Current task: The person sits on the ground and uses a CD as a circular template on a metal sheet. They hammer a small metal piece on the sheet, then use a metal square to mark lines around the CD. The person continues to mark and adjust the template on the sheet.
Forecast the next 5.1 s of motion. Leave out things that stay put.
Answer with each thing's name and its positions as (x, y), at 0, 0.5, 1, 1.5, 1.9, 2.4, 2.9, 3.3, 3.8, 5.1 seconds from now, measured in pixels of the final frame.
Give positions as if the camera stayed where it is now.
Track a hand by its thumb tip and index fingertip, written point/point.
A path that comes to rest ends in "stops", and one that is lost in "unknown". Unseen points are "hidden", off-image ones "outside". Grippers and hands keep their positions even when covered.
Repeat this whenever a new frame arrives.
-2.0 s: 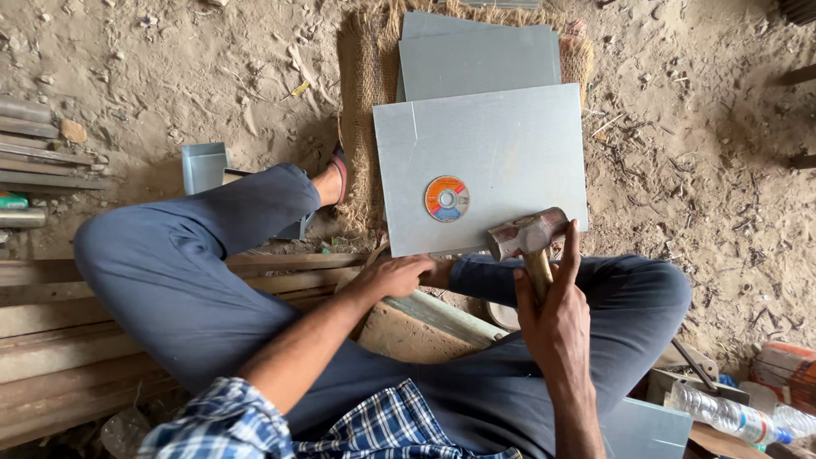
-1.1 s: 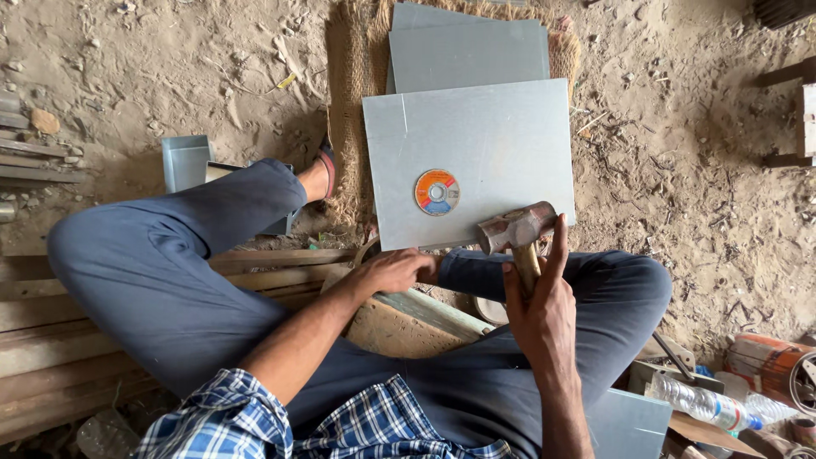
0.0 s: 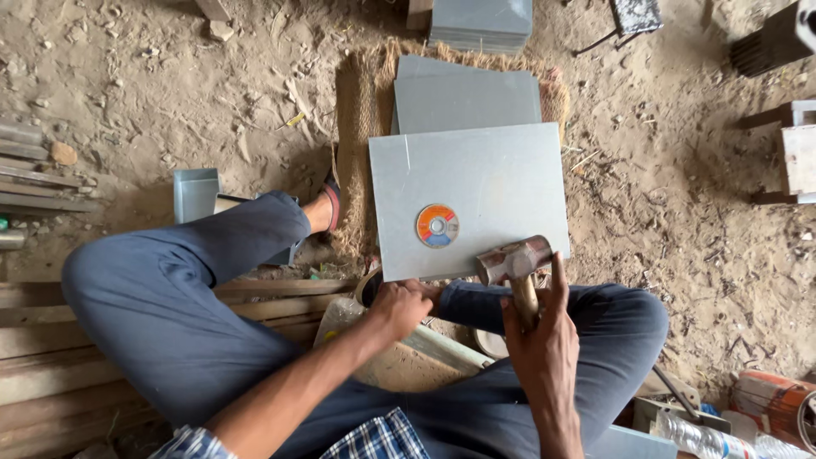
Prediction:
wooden-handled hammer: (522, 279) (527, 283) (522, 289) (534, 284) (528, 288) (530, 292) (580, 304) (585, 294) (604, 322) (809, 348)
left hand: (415, 307)/(423, 308) (442, 281)/(445, 243) (401, 222)/(350, 185) (436, 248)/(423, 202) (447, 256)/(430, 219) (444, 273)/(430, 219) (428, 260)/(423, 221) (427, 266)/(424, 228) (441, 275)/(429, 220) (461, 260)/(461, 194)
right hand: (511, 301)/(562, 260) (521, 313)/(542, 293) (520, 316)/(541, 289) (524, 310)/(549, 278) (534, 353)/(554, 315) (535, 343)/(558, 325) (560, 329)/(586, 318) (566, 320)/(590, 309) (573, 348)/(599, 339) (762, 400)/(815, 397)

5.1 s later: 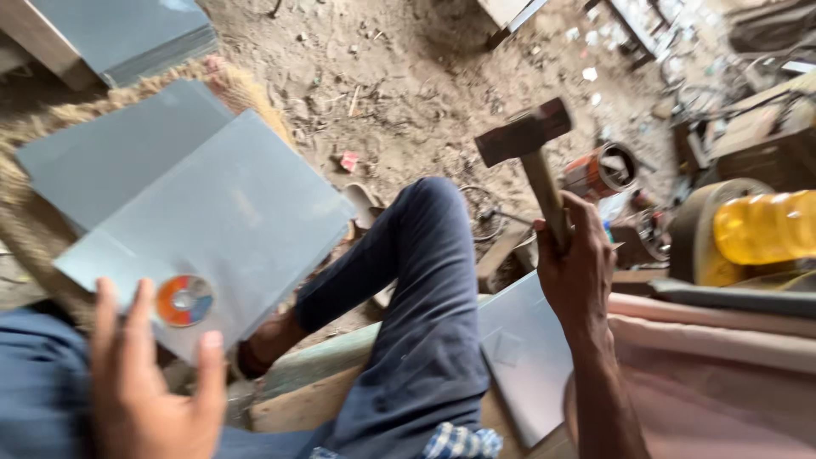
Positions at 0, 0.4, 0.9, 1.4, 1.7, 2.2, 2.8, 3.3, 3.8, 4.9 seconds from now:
wooden-handled hammer: (535, 163) (498, 222) hidden hidden hidden hidden hidden hidden hidden hidden
small square metal piece: (505, 349) (505, 349) (505, 349) (505, 349) (505, 349) (505, 349) (520, 320) (387, 259) (235, 177) (231, 199)
left hand: (212, 331)/(147, 279) (188, 323)/(153, 282) (213, 307)/(185, 273) (253, 312)/(232, 284) (245, 327)/(219, 298) (198, 336)/(164, 305) (142, 365)/(116, 349) (140, 376)/(125, 365) (122, 381)/(104, 373) (251, 338)/(187, 307)
right hand: (538, 221)/(559, 196) (495, 222)/(500, 215) (512, 236)/(512, 232) (493, 228)/(495, 233) (505, 242)/(501, 231) (494, 348)/(508, 310) (514, 351)/(523, 312) (392, 253)/(388, 225) (221, 172)/(227, 160) (229, 204)/(245, 201)

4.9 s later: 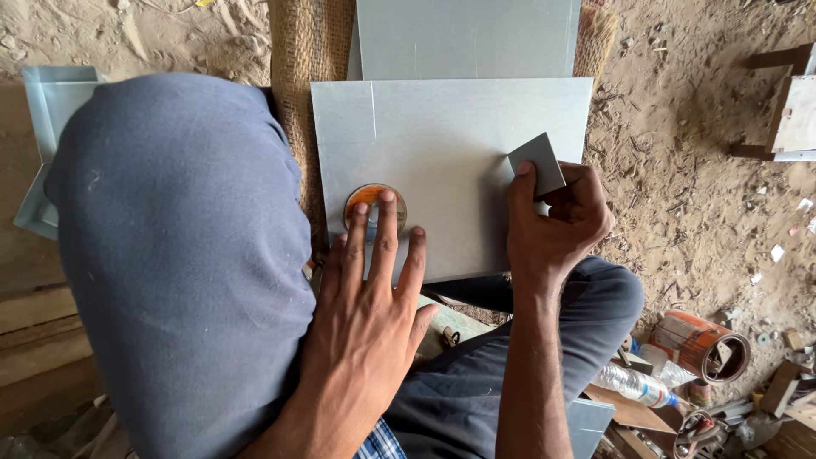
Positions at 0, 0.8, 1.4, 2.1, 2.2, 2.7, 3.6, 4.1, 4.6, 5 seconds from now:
small square metal piece: (537, 166) (554, 188) (532, 184) (538, 196) (523, 197) (570, 206) (574, 348) (586, 342) (518, 284) (528, 279)
large light-grey metal sheet: (449, 179) (449, 179) (449, 179) (449, 179) (449, 179) (449, 179) (509, 202) (506, 181) (494, 209) (500, 199)
left hand: (443, 309)/(419, 225) (438, 310)/(424, 231) (440, 310)/(429, 236) (443, 306)/(433, 233) (443, 304)/(434, 233) (448, 286)/(447, 213) (413, 311)/(401, 280) (417, 345)/(406, 307) (424, 340)/(392, 279) (422, 317)/(398, 260)
right hand: (528, 166)/(541, 177) (546, 185)/(556, 193) (525, 186)/(533, 205) (535, 191)/(545, 214) (524, 195)/(534, 216) (573, 204)/(580, 228) (577, 354)/(576, 357) (592, 355)/(589, 343) (534, 293)/(563, 281) (537, 297)/(550, 279)

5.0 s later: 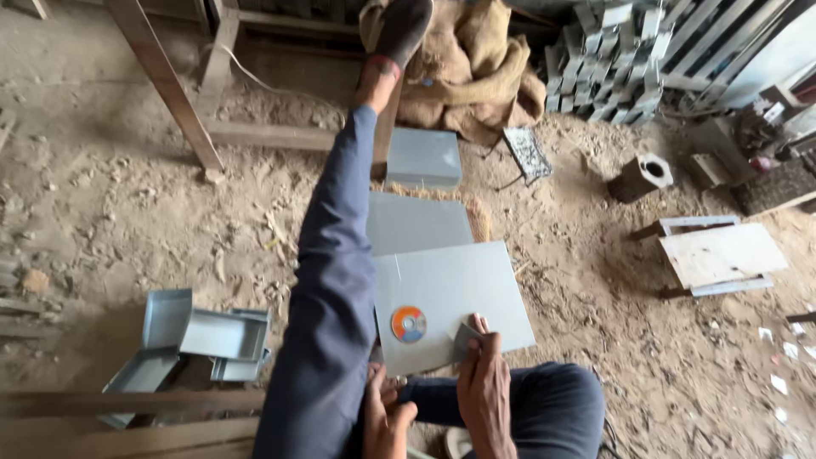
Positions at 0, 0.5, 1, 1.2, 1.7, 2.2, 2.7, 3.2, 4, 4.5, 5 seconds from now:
small square metal piece: (469, 339) (483, 326) (401, 363) (401, 363) (387, 369) (402, 362) (397, 373) (395, 367) (393, 369) (398, 370) (400, 368)
left hand: (411, 409)/(385, 367) (400, 392)/(391, 361) (397, 391)/(401, 386) (391, 384)/(395, 386) (368, 393)/(379, 396) (364, 390)/(364, 367) (358, 388)/(356, 369) (351, 388)/(354, 372) (355, 397)/(364, 386) stops
right hand: (473, 345)/(479, 331) (483, 327)/(487, 327) (406, 356)/(414, 324) (426, 339)/(415, 322) (399, 394)/(389, 351) (409, 363)/(409, 337) (394, 404)/(415, 354) (398, 397)/(406, 347) (399, 403)/(404, 343) (397, 411)/(411, 357) (397, 399)/(402, 349)

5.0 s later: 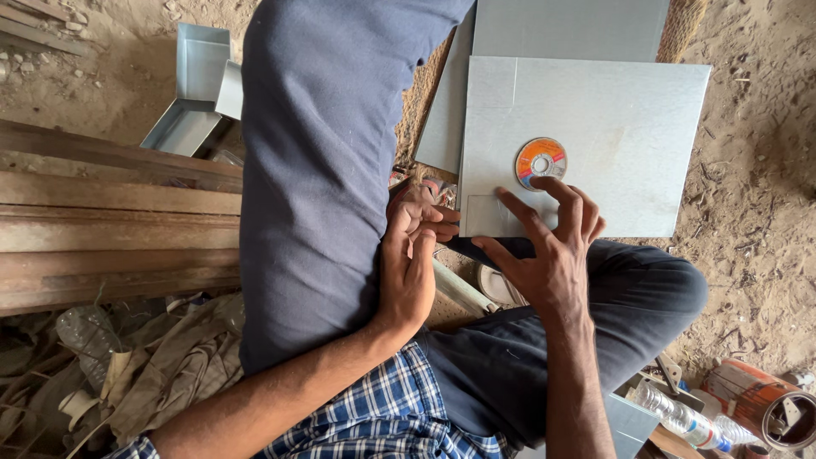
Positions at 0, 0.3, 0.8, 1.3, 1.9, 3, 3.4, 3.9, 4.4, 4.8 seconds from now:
small square metal piece: (487, 215) (485, 217) (480, 221) (482, 218) (479, 217) stops
left hand: (428, 227)/(440, 219) (428, 225)/(440, 219) (428, 230)/(440, 220) (430, 231)/(442, 219) (426, 229)/(438, 221) (446, 228)/(427, 207) (447, 214)/(439, 207) (446, 266)/(435, 218) (438, 284)/(426, 216) (435, 273)/(430, 216)
right hand: (472, 247)/(500, 196) (470, 248)/(494, 196) (466, 253)/(488, 195) (468, 251)/(479, 199) stops

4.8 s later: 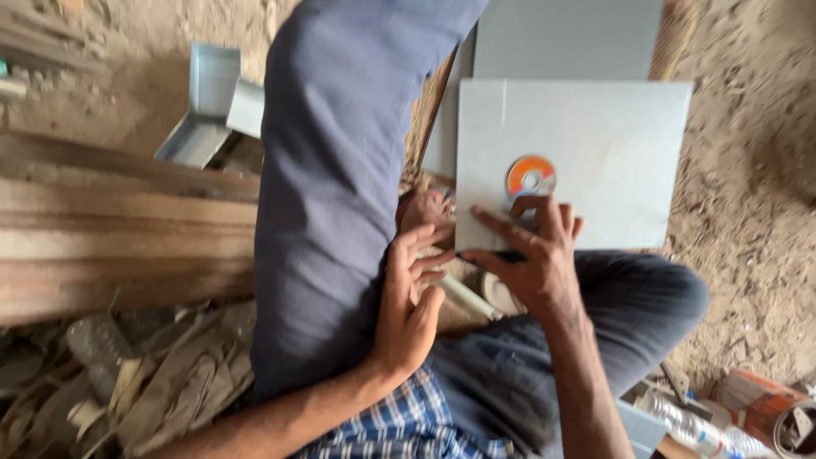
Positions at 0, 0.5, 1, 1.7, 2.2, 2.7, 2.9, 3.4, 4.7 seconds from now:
orange and blue disc: (530, 181) (530, 181) (530, 181) (525, 205) (509, 235) (529, 212) (516, 211) (499, 247) (519, 310)
left hand: (437, 287)/(431, 231) (469, 226)/(459, 224) (474, 224)/(452, 235) (477, 227)/(450, 249) (471, 226)/(454, 245) (471, 229)/(453, 246) (472, 231)/(455, 253) (470, 226)/(458, 239) (472, 228)/(456, 243)
right hand: (464, 262)/(477, 212) (467, 260)/(476, 210) (503, 224)/(532, 176) (508, 204)/(524, 212) (495, 236)/(507, 258) (524, 213)/(528, 248) (509, 212)/(518, 247) (492, 244)/(505, 271) (506, 292)/(516, 306)

